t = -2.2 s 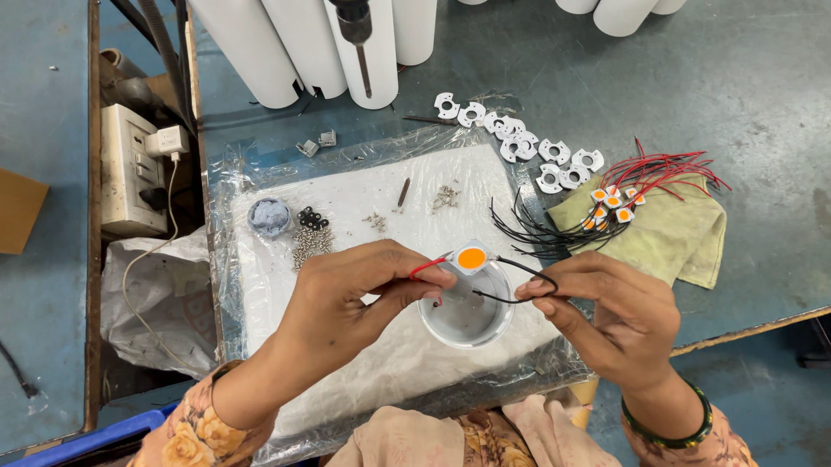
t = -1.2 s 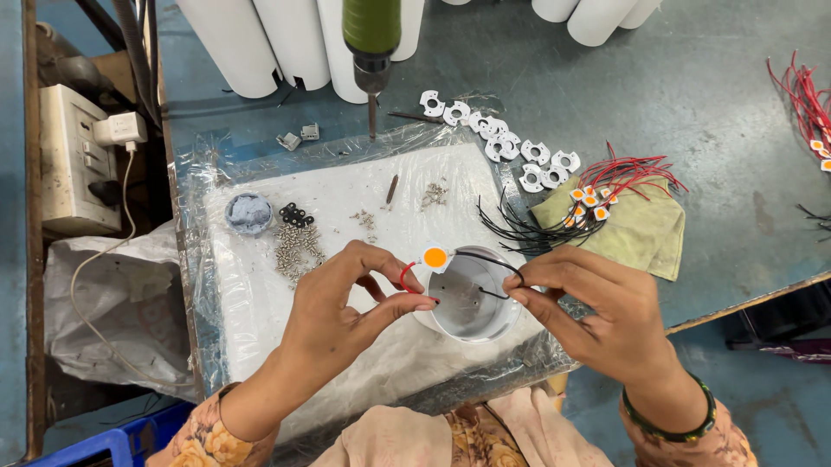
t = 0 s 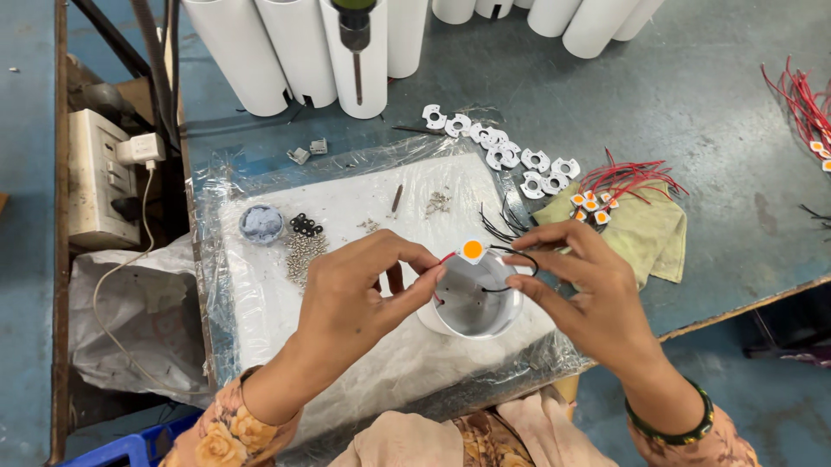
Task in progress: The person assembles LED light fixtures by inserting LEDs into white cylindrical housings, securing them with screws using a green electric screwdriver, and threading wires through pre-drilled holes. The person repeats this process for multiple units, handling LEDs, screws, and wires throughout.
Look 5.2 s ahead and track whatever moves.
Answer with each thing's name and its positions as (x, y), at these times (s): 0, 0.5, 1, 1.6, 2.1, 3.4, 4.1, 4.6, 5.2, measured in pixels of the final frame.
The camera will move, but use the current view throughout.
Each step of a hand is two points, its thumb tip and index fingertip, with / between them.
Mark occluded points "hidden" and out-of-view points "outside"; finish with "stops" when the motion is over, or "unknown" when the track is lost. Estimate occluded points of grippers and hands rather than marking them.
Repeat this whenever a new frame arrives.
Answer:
LED chip with red and black wires: (473, 249) (478, 287) (481, 285) (472, 288) (473, 289) (573, 382) hidden hidden hidden
white cylindrical housing: (473, 296) (473, 296) (473, 296) (473, 296) (473, 296) (521, 352) (560, 391) (578, 394) (582, 394)
left hand: (438, 273)/(431, 264) (458, 308)/(442, 289) (490, 304)/(470, 277) (477, 311)/(471, 282) (474, 313)/(466, 287) (523, 404)/(555, 367) outside/(621, 443) outside/(620, 454) (583, 445)/(603, 418)
right hand: (512, 284)/(511, 255) (537, 271)/(519, 251) (533, 277)/(519, 255) (524, 274)/(518, 260) (528, 282)/(522, 267) (489, 395)/(537, 308) (526, 425)/(591, 347) (534, 428)/(604, 355) (539, 430)/(609, 352)

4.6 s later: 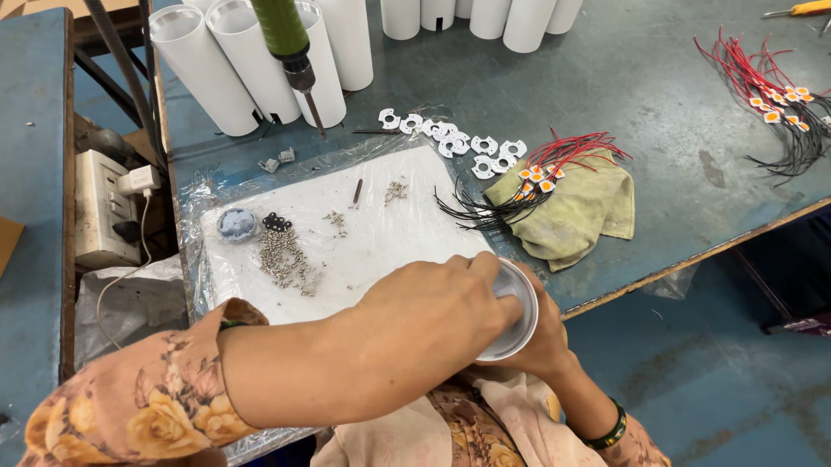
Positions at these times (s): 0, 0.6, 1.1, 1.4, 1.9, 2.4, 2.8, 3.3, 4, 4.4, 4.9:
white cylindrical housing: (499, 310) (501, 309) (506, 299) (502, 304) (506, 299) (495, 304) (487, 306) (487, 306) (458, 324) (467, 328) (461, 332)
left hand: (459, 342)/(488, 314) (470, 323)/(485, 298) (478, 322)/(496, 293) (476, 318)/(487, 291) (474, 324)/(492, 289) (469, 333)/(485, 296) (457, 326)/(471, 299) (458, 346)/(463, 310) (401, 369)/(410, 329) (411, 332)/(426, 326) (407, 338)/(419, 328)
right hand: (465, 348)/(512, 266) (468, 347)/(515, 263) (472, 342)/(524, 258) (466, 342)/(514, 264) (472, 343)/(518, 260) (465, 340)/(508, 262) (460, 343)/(502, 260) (461, 344)/(497, 264) (446, 350)/(473, 274) (454, 346)/(478, 276) (451, 344)/(470, 277)

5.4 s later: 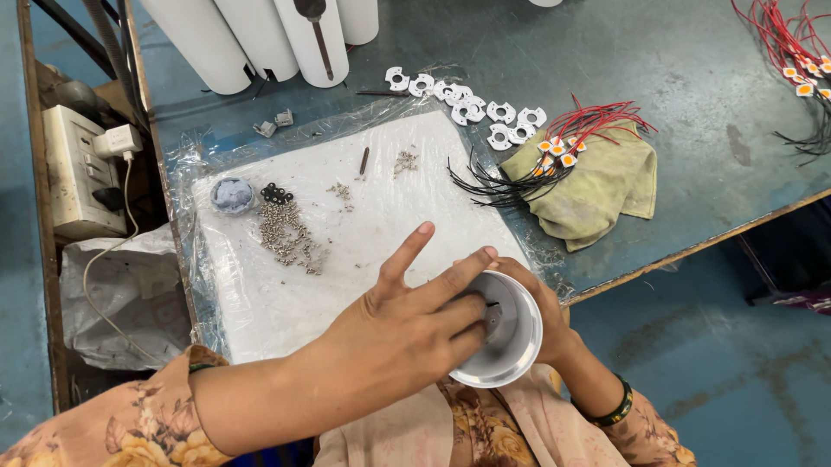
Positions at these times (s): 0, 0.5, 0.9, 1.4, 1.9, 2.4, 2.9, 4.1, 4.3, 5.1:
LED chip with red and black wires: (490, 313) (476, 318) (462, 318) (463, 317) (451, 310) (445, 298) (449, 302) (436, 274) (434, 271) (455, 269)
white cylindrical housing: (490, 330) (480, 335) (474, 329) (470, 333) (460, 319) (454, 306) (457, 305) (439, 276) (436, 275) (461, 268)
white plastic LED holder ring: (421, 84) (421, 84) (421, 84) (421, 84) (421, 84) (421, 84) (421, 84) (423, 72) (430, 74) (372, 221)
left hand: (445, 337)/(461, 332) (431, 349)/(444, 339) (416, 336)/(442, 324) (425, 342)/(451, 331) (411, 327)/(427, 323) (410, 320)/(421, 317) (407, 349)/(435, 308) (427, 66)/(447, 33) (431, 69)/(452, 43) (349, 218)/(345, 204)
right hand: (476, 337)/(497, 270) (467, 337)/(486, 271) (461, 342)/(482, 267) (456, 342)/(478, 271) (451, 343)/(466, 265) (449, 341)/(457, 261) (446, 346)/(455, 264) (424, 319)/(441, 250) (424, 315)/(441, 244) (436, 316)/(442, 272)

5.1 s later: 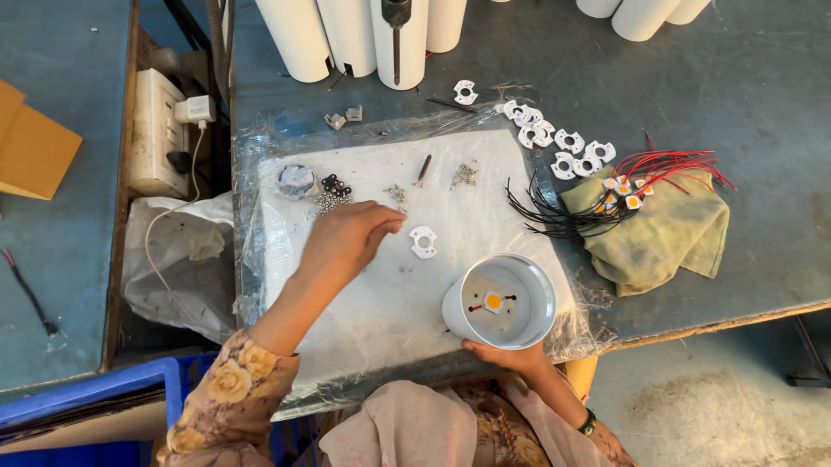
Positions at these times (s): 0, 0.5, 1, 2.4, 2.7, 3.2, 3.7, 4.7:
white cylindrical housing: (500, 302) (493, 305) (497, 309) (491, 315) stops
white plastic LED holder ring: (423, 241) (426, 251) hidden (511, 296) (508, 304) (511, 303) (510, 302) (515, 296)
left hand: (402, 234)/(401, 220) (424, 269)/(427, 237) (481, 331)/(497, 299) (468, 322)/(486, 317) (467, 326)/(475, 323) (471, 328)/(484, 322) (473, 329)/(484, 321) (477, 316)/(478, 314)
right hand: (466, 345)/(479, 301) (462, 350)/(483, 296) (468, 351)/(490, 289) (469, 349)/(488, 291) (467, 348)/(486, 290) (470, 349)/(485, 290) (470, 351)/(487, 292) (470, 339)/(486, 285)

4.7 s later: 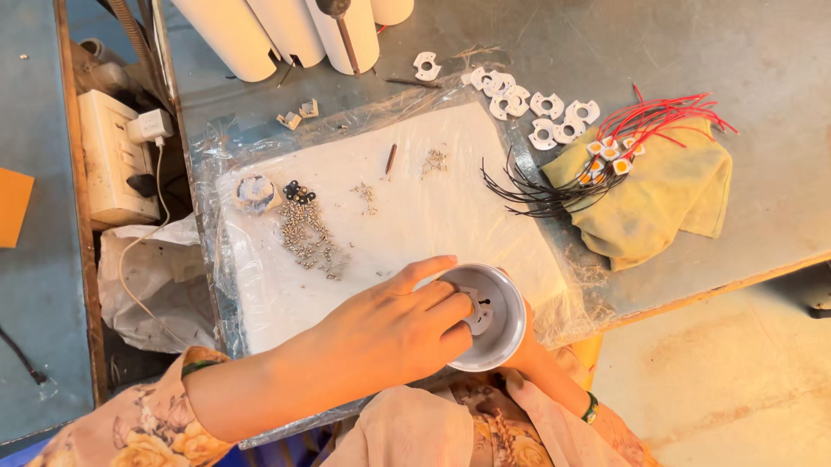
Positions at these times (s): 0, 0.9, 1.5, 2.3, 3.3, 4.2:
white cylindrical housing: (478, 318) (468, 323) (466, 326) (468, 326) (467, 333) (449, 327)
white plastic LED holder ring: (478, 314) (477, 311) (467, 318) (467, 312) (468, 323) (451, 316)
left hand: (441, 338)/(441, 337) (436, 345)/(445, 335) (425, 350)/(436, 348) (419, 342)/(425, 337) (429, 354)/(438, 345) (416, 370)/(424, 350)
right hand: (456, 341)/(468, 282) (452, 337)/(467, 273) (450, 338)/(465, 273) (454, 339)/(470, 271) (451, 340)/(468, 276) (445, 190)/(442, 179)

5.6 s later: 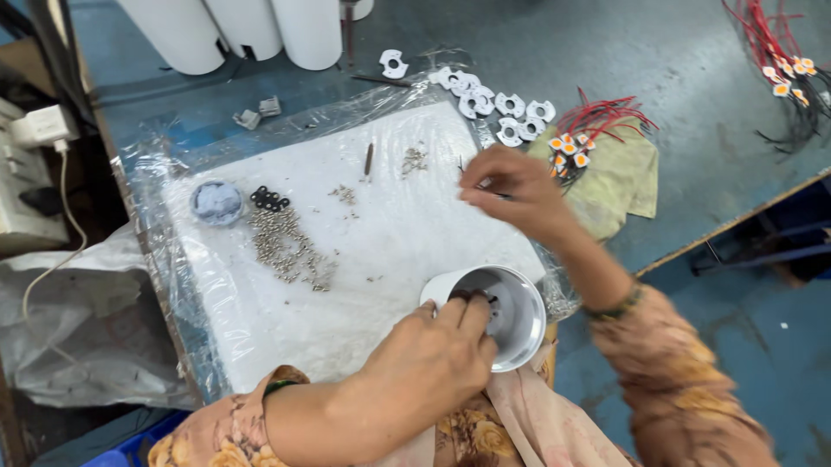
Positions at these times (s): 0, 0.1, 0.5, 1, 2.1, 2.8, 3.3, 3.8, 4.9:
left hand: (464, 367)/(462, 350) (461, 367)/(461, 350) (455, 365)/(459, 356) (444, 367)/(454, 358) (453, 364)/(460, 355) (454, 363)/(459, 356) (453, 364)/(456, 355) (449, 366)/(452, 357) (445, 367)/(450, 358)
right hand: (462, 202)/(464, 194) (526, 235)/(528, 229) (500, 328)/(489, 314) (502, 331)/(494, 320) (507, 320)/(501, 307) (504, 324)/(498, 300) (505, 325)/(493, 312) (499, 325)/(490, 315) (498, 317)/(490, 311)

